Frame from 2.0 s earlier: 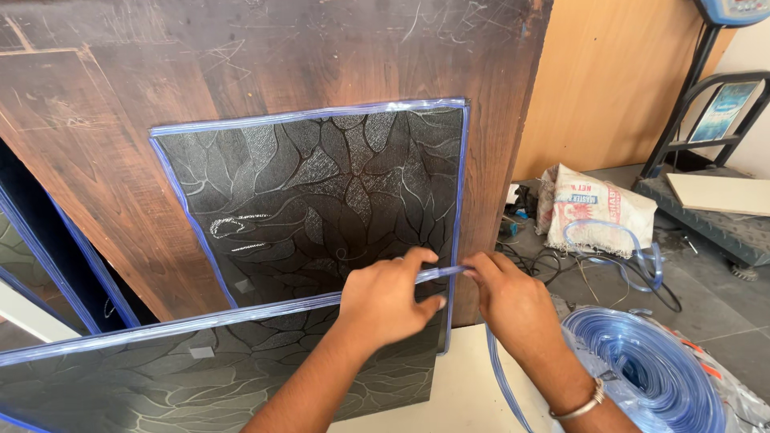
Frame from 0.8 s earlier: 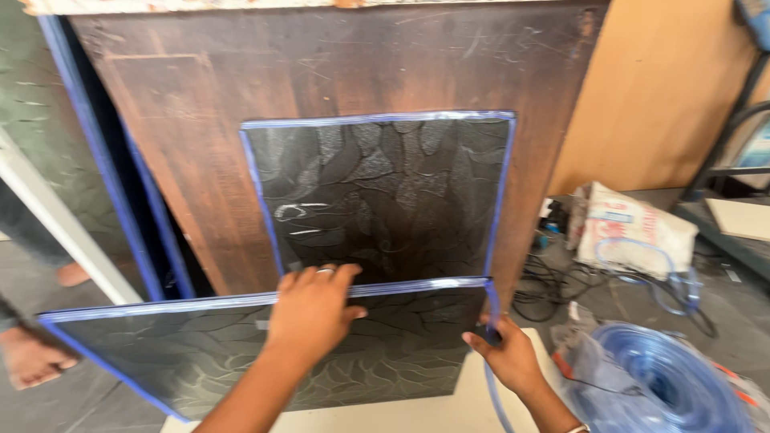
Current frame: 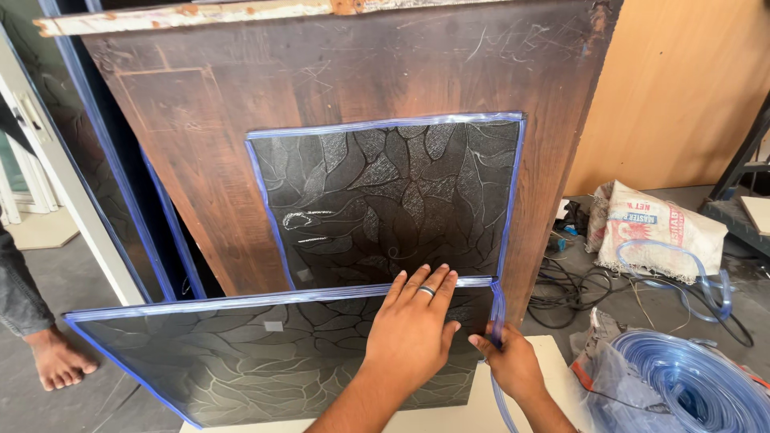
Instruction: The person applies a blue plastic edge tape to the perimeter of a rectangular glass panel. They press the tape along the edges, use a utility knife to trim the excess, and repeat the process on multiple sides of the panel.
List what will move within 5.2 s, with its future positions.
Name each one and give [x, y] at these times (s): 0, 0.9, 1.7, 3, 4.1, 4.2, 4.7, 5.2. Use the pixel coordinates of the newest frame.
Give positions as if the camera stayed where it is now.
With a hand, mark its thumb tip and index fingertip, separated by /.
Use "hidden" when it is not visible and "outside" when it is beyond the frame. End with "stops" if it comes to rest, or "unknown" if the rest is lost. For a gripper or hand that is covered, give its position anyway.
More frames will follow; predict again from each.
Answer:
dark leaf-patterned glass panel: [307, 355] [332, 351] [376, 238] [319, 338] [306, 327] stops
blue plastic edge tape: [497, 307] [498, 302] [541, 186] [501, 301] [119, 318] [121, 319] [131, 335] [137, 344]
broken saw blade piece: [493, 340] [493, 338] hidden [528, 379] hidden hidden hidden hidden
left hand: [453, 326]/[450, 273] [314, 319]/[292, 297] [268, 283]/[250, 285] [333, 307]/[312, 286] [116, 336]/[139, 315] [122, 337]/[141, 317] [131, 350]/[150, 341] [136, 360]/[160, 352]
right hand: [471, 337]/[483, 335] [467, 335]/[483, 332] [440, 111]/[466, 95] [492, 395]/[498, 353] [278, 277]/[307, 268] [282, 278]/[311, 271] stops

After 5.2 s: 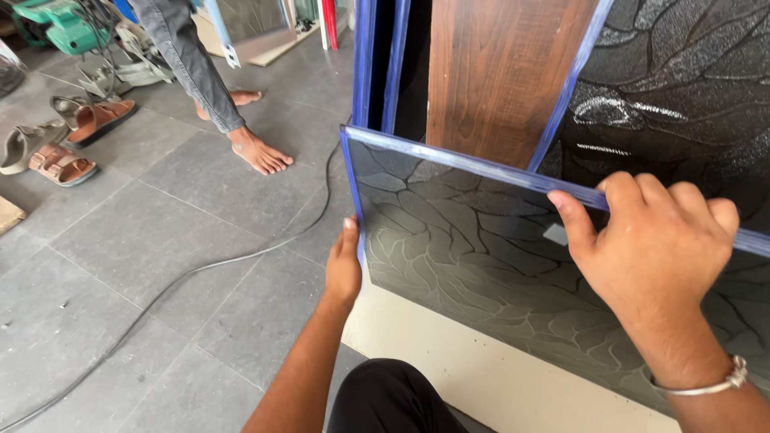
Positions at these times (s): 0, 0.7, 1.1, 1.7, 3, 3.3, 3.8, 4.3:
dark leaf-patterned glass panel: [553, 271] [559, 277] [554, 272] [561, 272] [573, 277] [593, 293] [602, 319] [635, 301]
blue plastic edge tape: [357, 204] [359, 221] [361, 230] [366, 251] [524, 183] [606, 202] outside outside
left hand: [345, 216]/[357, 212] [355, 236]/[362, 225] [356, 239]/[364, 230] [371, 292]/[373, 243] [376, 274]/[358, 240] [480, 213]/[473, 132] [575, 254]/[566, 222] [574, 220]/[557, 185]
right hand: [560, 199]/[618, 215] [566, 200]/[626, 221] [568, 204]/[633, 226] [582, 215]/[648, 234] [564, 218]/[618, 208] [692, 255]/[746, 230] outside outside

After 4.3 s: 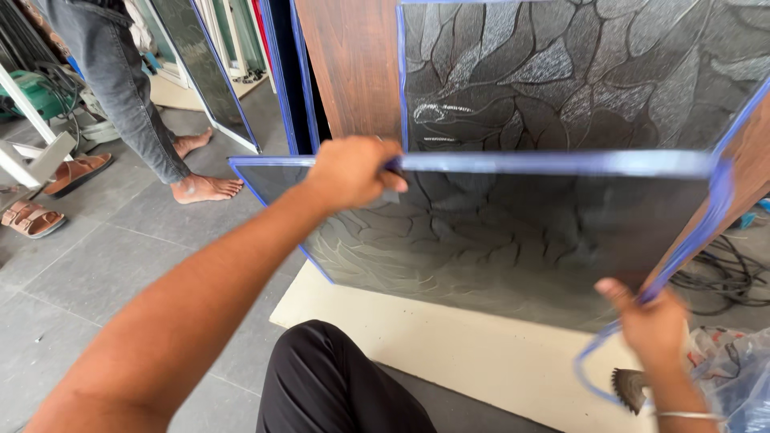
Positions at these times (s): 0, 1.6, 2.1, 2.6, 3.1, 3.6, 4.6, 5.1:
dark leaf-patterned glass panel: [469, 241] [437, 205] [444, 201] [450, 198] [485, 197] [452, 209] [480, 203] [479, 208]
blue plastic edge tape: [698, 235] [439, 69] [593, 214] [467, 295] [385, 175] [496, 73] outside [622, 7]
left hand: [407, 187]/[395, 166] [385, 99]/[365, 10] unknown
right hand: [593, 270]/[639, 308] [516, 102]/[519, 41] outside outside [398, 205]/[394, 199] [641, 85]/[617, 91] outside outside

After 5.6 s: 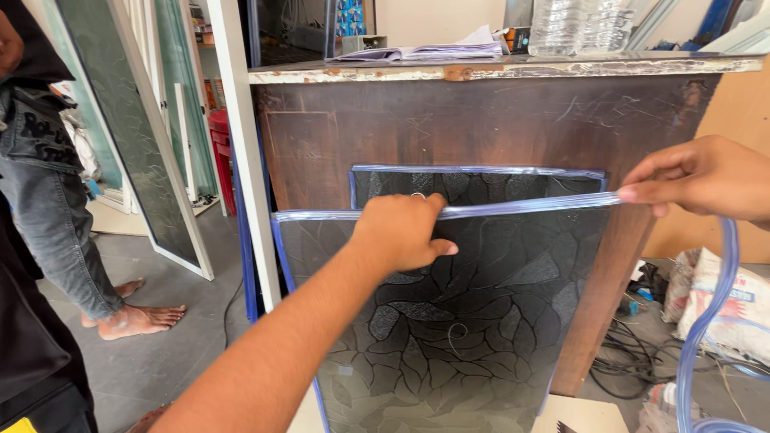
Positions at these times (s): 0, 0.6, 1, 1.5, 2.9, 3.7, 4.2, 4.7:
dark leaf-patterned glass panel: [439, 325] [444, 325] [444, 328] [450, 326] [434, 322] [444, 311] [449, 294] [446, 298]
blue plastic edge tape: [535, 204] [566, 196] [579, 215] [596, 192] [603, 206] [627, 222] [618, 216] [623, 212]
left hand: [452, 252]/[432, 212] [503, 249]/[480, 214] [499, 257]/[513, 189] [557, 251]/[531, 206] [574, 244]/[571, 210] [591, 233]/[575, 209] [594, 208]/[589, 205] [597, 208]/[590, 201]
right hand: [619, 199]/[630, 196] [640, 188]/[648, 190] [649, 212]/[639, 212] [643, 190]/[640, 179] [622, 211]/[618, 201] [672, 279]/[661, 263] [575, 379]/[582, 375] [618, 386]/[622, 374]

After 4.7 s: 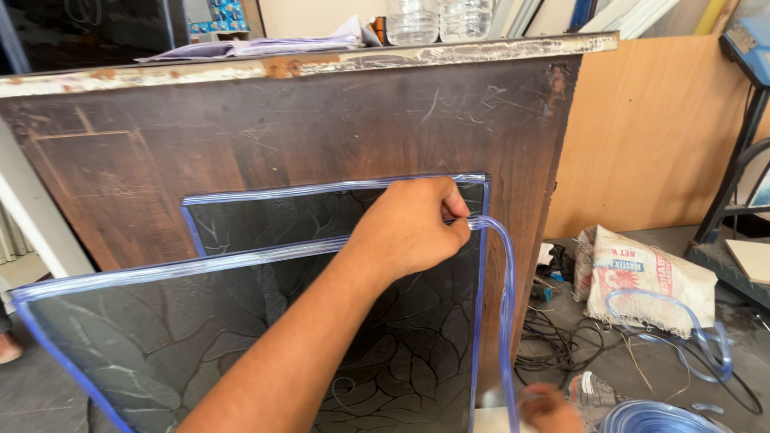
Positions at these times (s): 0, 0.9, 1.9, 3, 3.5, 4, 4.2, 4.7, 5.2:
dark leaf-patterned glass panel: [289, 373] [269, 379] [264, 380] [263, 375] [261, 377] [268, 369] [265, 362] [274, 364] [265, 364]
blue plastic edge tape: [493, 225] [489, 220] [497, 221] [493, 208] [494, 208] [467, 212] [514, 344] [521, 345] [509, 341]
broken saw blade piece: hidden [556, 265] [555, 132] [531, 222] [478, 244] [461, 208] [477, 230] [454, 207] [466, 208]
right hand: [532, 395]/[534, 379] [550, 273]/[575, 252] [544, 160]/[555, 158] [529, 222]/[540, 205] [494, 242]/[506, 231] [489, 221]/[500, 220] [492, 221]/[501, 218] [482, 213]/[496, 210] [486, 219]/[500, 225]

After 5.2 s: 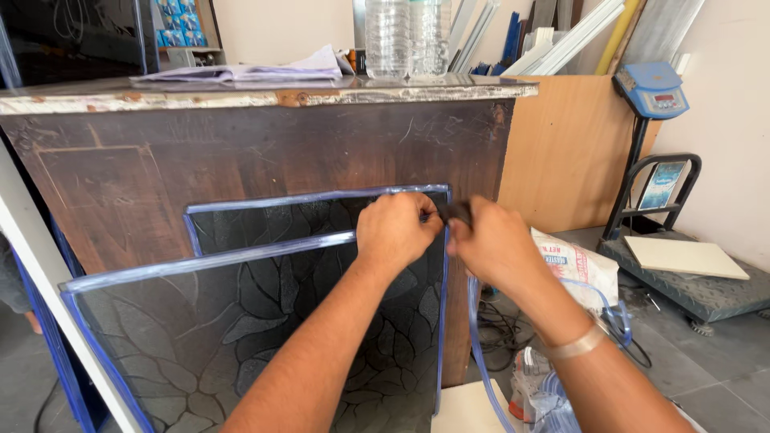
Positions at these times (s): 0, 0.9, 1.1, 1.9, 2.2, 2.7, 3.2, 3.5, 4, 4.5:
dark leaf-patterned glass panel: [271, 355] [280, 347] [281, 349] [274, 351] [273, 355] [277, 343] [292, 371] [303, 356] [319, 306] [328, 372]
blue plastic edge tape: [474, 319] [471, 270] [469, 268] [469, 274] [453, 229] [452, 215] [450, 255] [454, 283] [438, 215] [250, 297]
broken saw blade piece: [455, 212] [459, 200] [456, 199] [449, 193] [477, 212] [476, 206] [467, 282] [446, 334] [454, 252] [350, 292]
left hand: [436, 220]/[431, 218] [429, 212]/[426, 212] [430, 212]/[426, 211] [431, 210]/[427, 209] [430, 206]/[425, 206] [429, 253]/[421, 214] [429, 259]/[418, 226] [395, 270]/[364, 240] [270, 229]/[234, 217] [170, 386]/[158, 375]
right hand: [454, 223]/[464, 228] [461, 206]/[464, 214] [454, 204]/[457, 211] [453, 190]/[455, 194] [453, 232]/[471, 201] [475, 217]/[482, 205] [440, 290]/[449, 272] [428, 341]/[435, 322] [441, 272]/[451, 256] [336, 303]/[333, 283]

